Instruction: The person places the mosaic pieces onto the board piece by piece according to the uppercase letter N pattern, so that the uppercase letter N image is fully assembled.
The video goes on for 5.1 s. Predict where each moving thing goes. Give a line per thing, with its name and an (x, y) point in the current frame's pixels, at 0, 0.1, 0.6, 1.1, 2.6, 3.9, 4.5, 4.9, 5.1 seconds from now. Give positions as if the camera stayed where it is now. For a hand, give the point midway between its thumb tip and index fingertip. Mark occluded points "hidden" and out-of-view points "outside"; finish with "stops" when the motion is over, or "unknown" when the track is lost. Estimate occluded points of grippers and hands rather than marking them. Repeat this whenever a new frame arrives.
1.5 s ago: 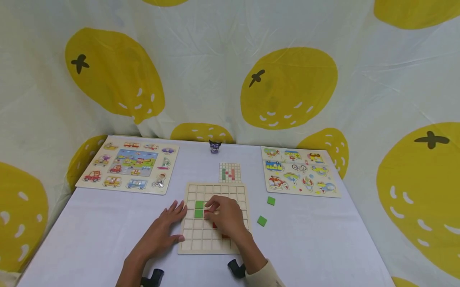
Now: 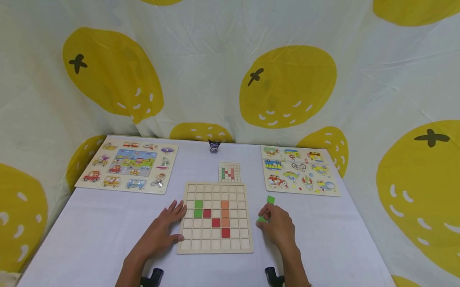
green square tile: (262, 219) (261, 219) (247, 216) (224, 219) (197, 223) stops
green square tile: (271, 199) (271, 199) (271, 199) (271, 199) (271, 199) (271, 199) (263, 203) (248, 209) (240, 213)
right hand: (264, 222) (263, 222) (252, 217) (229, 218) (208, 218) (277, 201) (269, 204) (254, 208) (245, 211)

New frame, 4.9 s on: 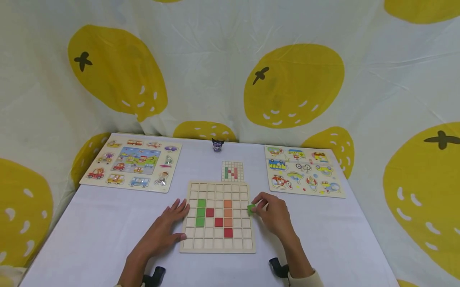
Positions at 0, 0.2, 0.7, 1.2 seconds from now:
green square tile: (252, 209) (243, 213) (220, 226) (205, 231)
right hand: (257, 208) (249, 212) (225, 226) (210, 231)

